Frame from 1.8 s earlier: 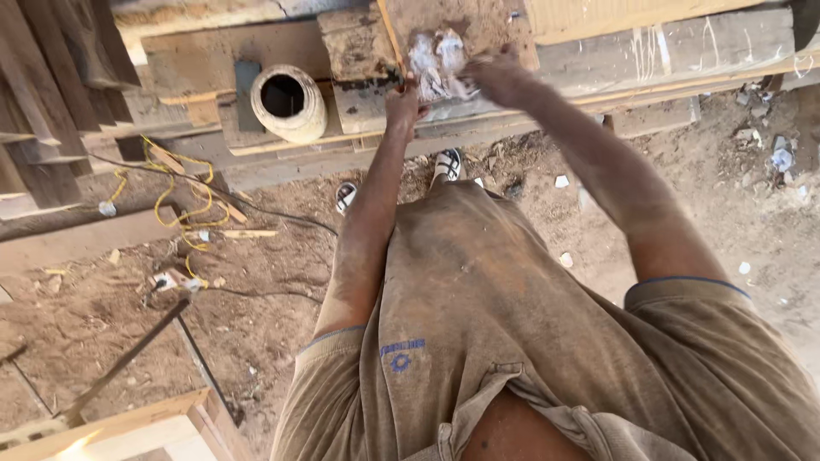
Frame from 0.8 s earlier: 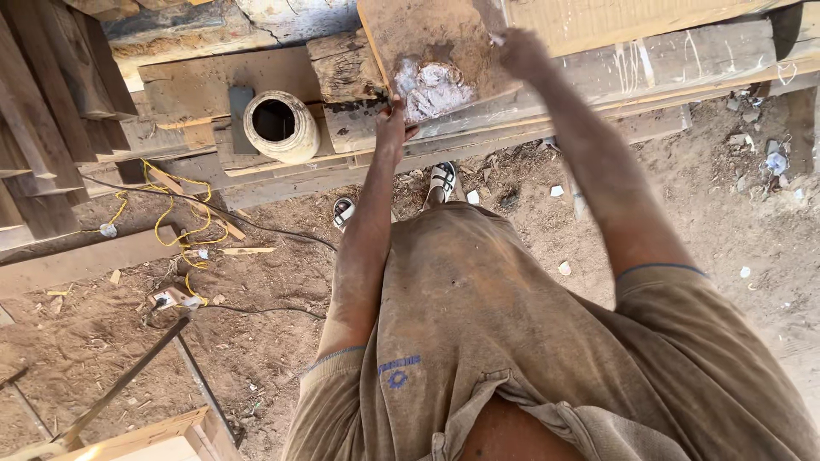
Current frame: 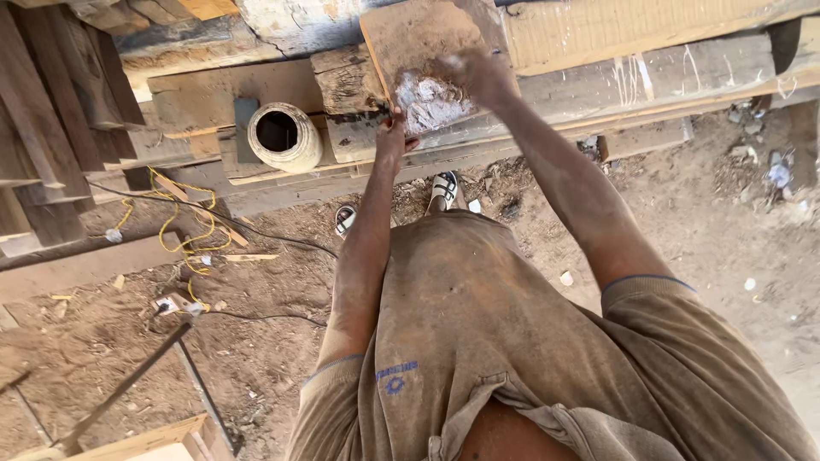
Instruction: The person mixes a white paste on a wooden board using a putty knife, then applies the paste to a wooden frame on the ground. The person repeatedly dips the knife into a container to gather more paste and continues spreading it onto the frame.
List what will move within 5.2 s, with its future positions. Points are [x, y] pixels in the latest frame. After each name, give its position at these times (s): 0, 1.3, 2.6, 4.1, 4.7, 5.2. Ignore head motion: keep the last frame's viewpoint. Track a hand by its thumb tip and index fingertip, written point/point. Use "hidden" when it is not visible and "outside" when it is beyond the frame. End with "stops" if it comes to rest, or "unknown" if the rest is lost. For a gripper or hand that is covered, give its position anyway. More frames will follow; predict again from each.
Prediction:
small metal putty knife: [454, 63] [471, 81] [425, 85] [466, 67] [460, 106] [428, 80]
left hand: [398, 113]/[400, 117] [399, 106]/[407, 119] [390, 99]/[407, 115] stops
right hand: [460, 74]/[457, 60] [480, 85]/[469, 84] [429, 94]/[426, 97] [470, 65]/[464, 72] [458, 109]/[457, 109] [443, 96]/[429, 84]

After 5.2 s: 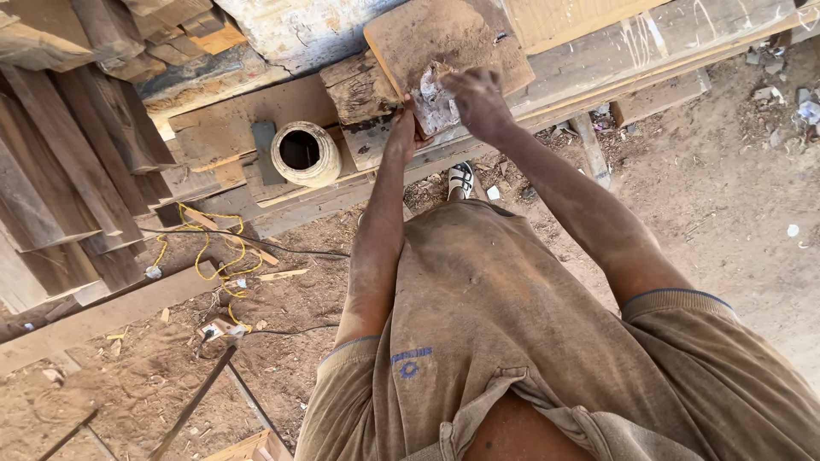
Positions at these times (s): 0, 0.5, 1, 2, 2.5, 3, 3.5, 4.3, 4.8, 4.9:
small metal putty knife: [443, 78] [469, 101] [457, 98] [490, 84] [480, 124] [496, 105] [472, 109] [467, 147] [528, 184] [523, 181]
left hand: [406, 98]/[414, 109] [406, 98]/[413, 109] [404, 95]/[418, 110] [401, 93]/[413, 108] [401, 96]/[411, 110] [402, 96]/[407, 109] [405, 94]/[406, 108] [408, 92]/[414, 105] [311, 141]/[313, 134] [306, 138]/[309, 137]
right hand: [460, 92]/[444, 82] [480, 105]/[460, 106] [472, 108]/[458, 113] [503, 90]/[503, 72] [485, 133]/[482, 124] [496, 127]/[490, 121] [459, 134]/[461, 120] [478, 157]/[479, 145] [532, 191]/[532, 185] [530, 189]/[530, 182]

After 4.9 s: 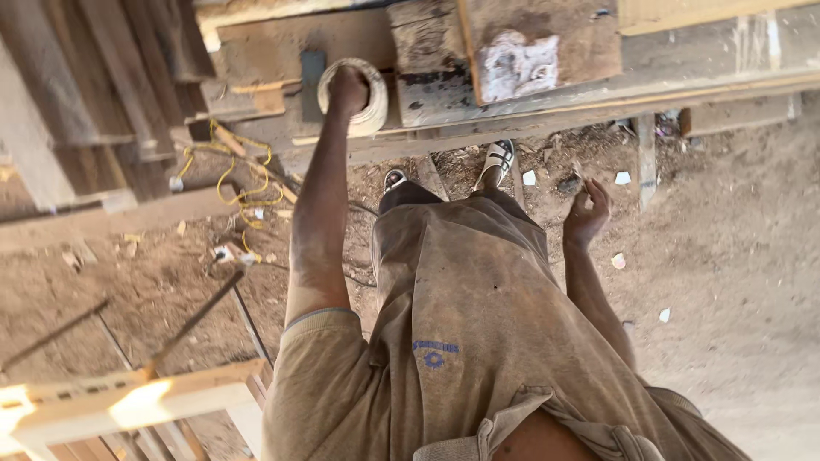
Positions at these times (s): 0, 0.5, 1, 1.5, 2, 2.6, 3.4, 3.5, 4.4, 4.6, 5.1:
small metal putty knife: [579, 175] [579, 200] [567, 201] [577, 172] [605, 155] [591, 65] [560, 62] [551, 63] [552, 30] [538, 55] [564, 71]
left hand: [358, 80]/[361, 79] [364, 89]/[359, 95] [362, 94]/[353, 103] [415, 53]/[403, 75] [545, 43]/[551, 43] [501, 101]/[463, 66] [489, 90]/[473, 69] [490, 90]/[470, 63] [498, 98]/[474, 67] stops
right hand: [585, 185]/[587, 178] [582, 215]/[584, 207] [573, 213]/[575, 205] [584, 189]/[584, 180] [612, 172]/[612, 166] [604, 66]/[602, 67] [562, 55]/[570, 52] [553, 55]/[552, 63] [563, 27]/[549, 28] [550, 60]/[538, 61] [575, 57]/[559, 70]

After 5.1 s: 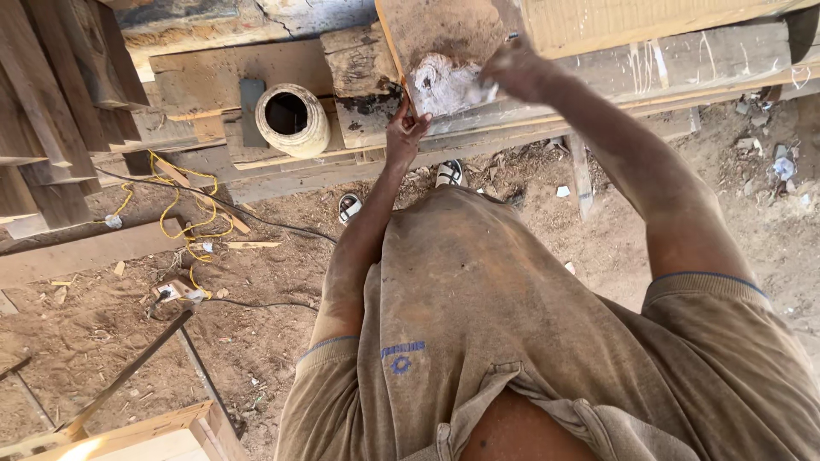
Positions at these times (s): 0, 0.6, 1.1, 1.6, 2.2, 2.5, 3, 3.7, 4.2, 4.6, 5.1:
small metal putty knife: [486, 90] [463, 52] [485, 60] [449, 60] [426, 65] [473, 59] [441, 49] [467, 72] [467, 62] [416, 64] [465, 49]
left hand: [429, 119]/[408, 93] [431, 115]/[410, 90] [433, 115]/[409, 91] [436, 115]/[409, 87] [438, 115]/[409, 88] [438, 117]/[408, 90] [440, 115]/[415, 96] [438, 117]/[418, 99] [437, 119]/[415, 102] [435, 120]/[416, 101] [425, 125]/[419, 107]
right hand: [494, 77]/[481, 88] [480, 58]/[467, 54] [506, 58]/[493, 58] [462, 54]/[460, 47] [442, 82]/[432, 90] [491, 69]/[470, 69] [439, 70]/[414, 65] [478, 81]/[461, 85] [485, 74]/[463, 70] [434, 65]/[410, 62] [483, 57]/[464, 56]

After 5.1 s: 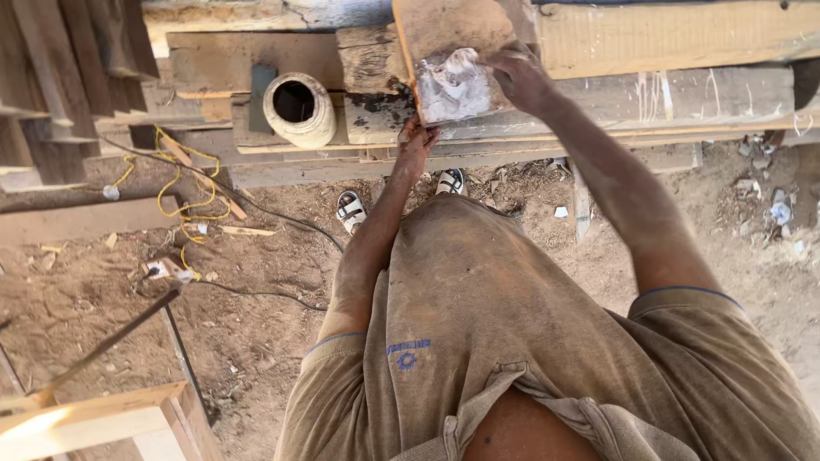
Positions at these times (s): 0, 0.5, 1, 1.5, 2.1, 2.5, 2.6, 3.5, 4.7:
small metal putty knife: [474, 60] [496, 85] [465, 48] [478, 54] [482, 100] [472, 105] [496, 111] [492, 60] [471, 67]
left hand: [429, 131]/[425, 112] [444, 127]/[416, 89] stops
right hand: [491, 70]/[473, 67] [512, 84]/[493, 80] [475, 60]/[464, 57] [488, 49]/[479, 46] [499, 106]/[483, 109] [486, 110]/[468, 99] [508, 110]/[490, 105] [502, 64]/[485, 62] [484, 83]/[462, 78]

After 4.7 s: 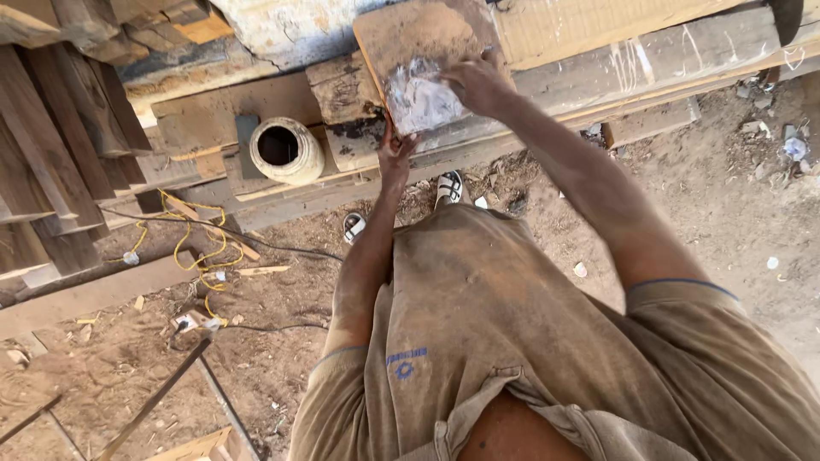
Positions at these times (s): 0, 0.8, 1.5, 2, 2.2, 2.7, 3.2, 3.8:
small metal putty knife: [439, 78] [455, 120] [469, 89] [436, 84] [431, 74] [420, 117] [456, 69] [453, 93]
left hand: [417, 143]/[391, 113] [413, 138]/[389, 109] [414, 139]/[391, 110] [413, 143]/[388, 107] [409, 141]/[387, 106] [388, 128]/[383, 109] [389, 120]/[379, 107] [390, 116]/[380, 105]
right hand: [455, 91]/[433, 90] [473, 128]/[446, 124] [482, 90]/[473, 85] [434, 87]/[430, 83] [440, 88]/[432, 84] [422, 117]/[423, 110] [460, 77]/[450, 69] [461, 112]/[458, 99]

